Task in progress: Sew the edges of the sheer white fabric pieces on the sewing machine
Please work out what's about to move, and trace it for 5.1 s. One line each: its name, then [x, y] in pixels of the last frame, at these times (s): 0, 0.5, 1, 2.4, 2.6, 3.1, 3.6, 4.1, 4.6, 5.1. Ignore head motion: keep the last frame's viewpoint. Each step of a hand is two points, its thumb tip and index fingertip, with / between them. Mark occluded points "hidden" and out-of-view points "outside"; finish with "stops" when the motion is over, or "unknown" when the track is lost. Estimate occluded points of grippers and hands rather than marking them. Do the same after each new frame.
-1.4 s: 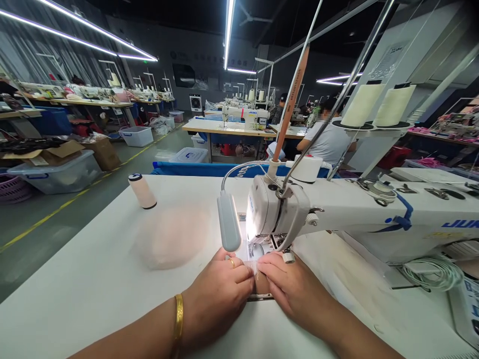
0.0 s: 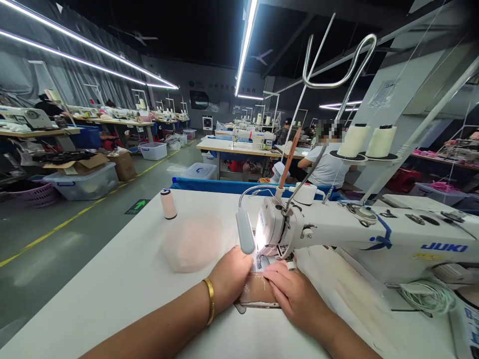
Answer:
sheer white fabric piece: [258, 263] [214, 321] [181, 251] hidden hidden hidden hidden hidden hidden hidden
sheer white fabric piece: hidden hidden hidden [263, 325] [263, 325] [269, 312] [246, 320] [255, 318] [256, 313] [259, 314]
left hand: [247, 268]/[245, 278] [213, 312]/[210, 307] [163, 225]/[157, 238] [213, 276]/[225, 261] [243, 313]/[260, 310] [257, 307]/[262, 277] [224, 327]/[234, 277] [246, 280]/[239, 284] [260, 280]/[246, 287] [260, 282]/[252, 290]
right hand: [276, 282]/[259, 279] [219, 312]/[234, 315] [202, 224]/[209, 236] [281, 347]/[277, 333] outside [292, 308]/[292, 316] [271, 304]/[264, 305] [271, 304]/[276, 302] [260, 281]/[262, 286] [262, 279]/[264, 288]

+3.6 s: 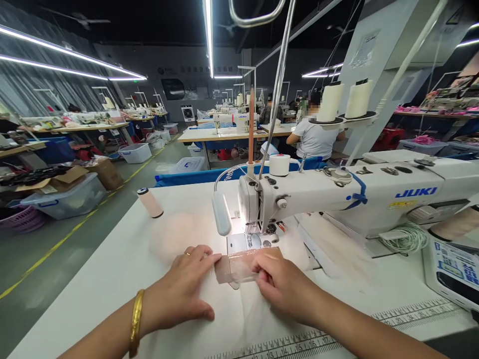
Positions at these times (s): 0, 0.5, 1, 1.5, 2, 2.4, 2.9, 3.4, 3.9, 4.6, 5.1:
sheer white fabric piece: [239, 297] [247, 294] [246, 290] [250, 290] [249, 291] [250, 293] [251, 294] [251, 294] [251, 293] [250, 301] [264, 300]
left hand: [219, 308]/[225, 261] [236, 262]/[229, 267] [247, 260]/[236, 268] [248, 261]/[242, 269] [249, 263]/[241, 262] [247, 266]/[239, 270] [248, 268]/[243, 268] [247, 269]/[237, 268] [251, 266]/[243, 266] [259, 276]/[240, 286] [252, 267]/[253, 276]
right hand: [263, 278]/[255, 281] [262, 278]/[266, 276] [249, 260]/[252, 264] [250, 258]/[254, 265] [251, 260]/[254, 269] [252, 260]/[255, 270] [252, 260]/[255, 270] [254, 261]/[257, 272] [253, 260]/[258, 270] [253, 269]/[261, 281] [260, 258]/[261, 264]

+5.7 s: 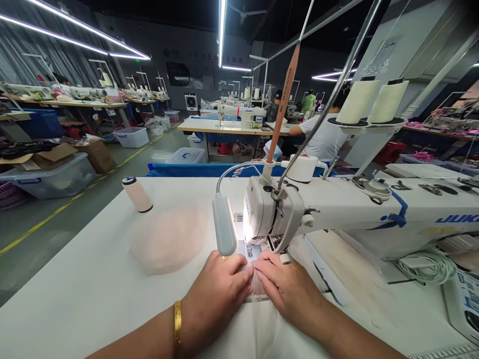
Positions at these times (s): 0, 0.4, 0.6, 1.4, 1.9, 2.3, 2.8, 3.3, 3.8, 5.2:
sheer white fabric piece: [257, 307] [258, 300] [258, 299] [258, 265] [257, 282] [255, 285] [253, 274] [252, 272] [254, 272] [251, 259]
left hand: [245, 278]/[248, 283] [246, 278]/[253, 272] [250, 285]/[253, 273] [239, 276]/[245, 275] [257, 278]/[250, 294] [250, 286]/[248, 302] [249, 269]/[250, 282] [245, 272]/[248, 287] [236, 274]/[244, 284] [242, 260]/[241, 267]
right hand: [265, 271]/[254, 278] [266, 264]/[254, 268] [267, 265]/[255, 267] [275, 261]/[264, 270] [268, 274]/[271, 292] [266, 287]/[276, 303] [270, 274]/[260, 281] [272, 277]/[260, 289] [278, 281]/[258, 288] [274, 269]/[252, 264]

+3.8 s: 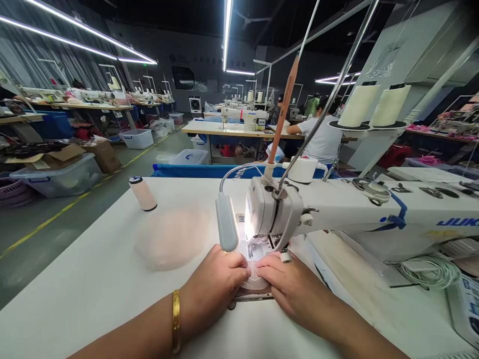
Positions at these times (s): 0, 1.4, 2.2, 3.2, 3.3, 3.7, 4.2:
sheer white fabric piece: [254, 271] [252, 259] [255, 279] [260, 274] [259, 272] [255, 273] [255, 257]
left hand: [237, 273]/[245, 283] [243, 260]/[243, 266] [242, 278]/[239, 294] [249, 283]/[247, 297] [246, 278]/[245, 292] [242, 285]/[252, 299] [238, 271]/[243, 282]
right hand: [279, 281]/[258, 287] [275, 269]/[253, 264] [272, 278]/[268, 295] [279, 271]/[257, 270] [279, 270]/[259, 268] [271, 281]/[262, 298] [273, 270]/[253, 274]

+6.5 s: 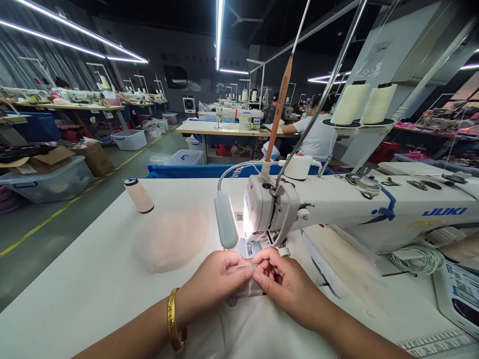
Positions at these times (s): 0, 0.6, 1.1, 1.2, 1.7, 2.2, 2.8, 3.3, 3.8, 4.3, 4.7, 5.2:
sheer white fabric piece: [249, 302] [254, 306] [254, 309] [254, 309] [253, 309] [253, 311] [256, 303] [254, 286] [252, 281] [251, 272] [250, 262] [254, 274]
left hand: [255, 274]/[245, 284] [257, 272]/[248, 276] [255, 277]/[254, 271] [255, 279]/[252, 278] [253, 278]/[247, 273] [249, 272]/[238, 282] [249, 268]/[249, 282] [245, 263]/[250, 272] [243, 263]/[250, 269] [237, 281]/[239, 291] [240, 268]/[245, 274] [241, 281]/[244, 297]
right hand: [255, 273]/[253, 272] [259, 268]/[260, 279] [258, 271]/[260, 282] [258, 272]/[260, 283] [258, 271]/[260, 282] [258, 269]/[260, 280] [262, 265]/[260, 278] [264, 262]/[253, 266] [265, 261]/[255, 262] [263, 276]/[261, 294] [261, 258]/[255, 267] [267, 284]/[273, 299]

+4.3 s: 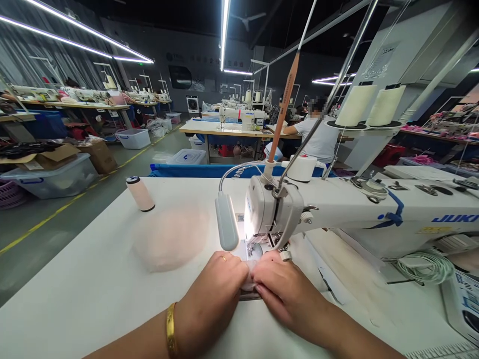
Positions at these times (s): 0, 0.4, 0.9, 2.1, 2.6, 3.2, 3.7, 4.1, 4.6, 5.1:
sheer white fabric piece: [251, 274] [250, 264] [254, 277] [253, 261] [252, 258] [249, 273] [262, 260] [256, 262] [256, 264] [255, 258]
left hand: [237, 283]/[239, 294] [240, 269]/[245, 276] [241, 283]/[244, 300] [243, 264]/[246, 274] [241, 256]/[241, 269] [236, 251]/[234, 260] [246, 281]/[251, 286] [244, 279]/[256, 283] [244, 278]/[255, 286] [241, 267]/[248, 276]
right hand: [263, 279]/[261, 297] [262, 261]/[255, 270] [267, 287]/[273, 303] [266, 270]/[251, 275] [267, 267]/[252, 265] [277, 261]/[269, 270] [284, 262]/[275, 272] [275, 277]/[264, 289] [278, 278]/[262, 285] [276, 270]/[255, 266]

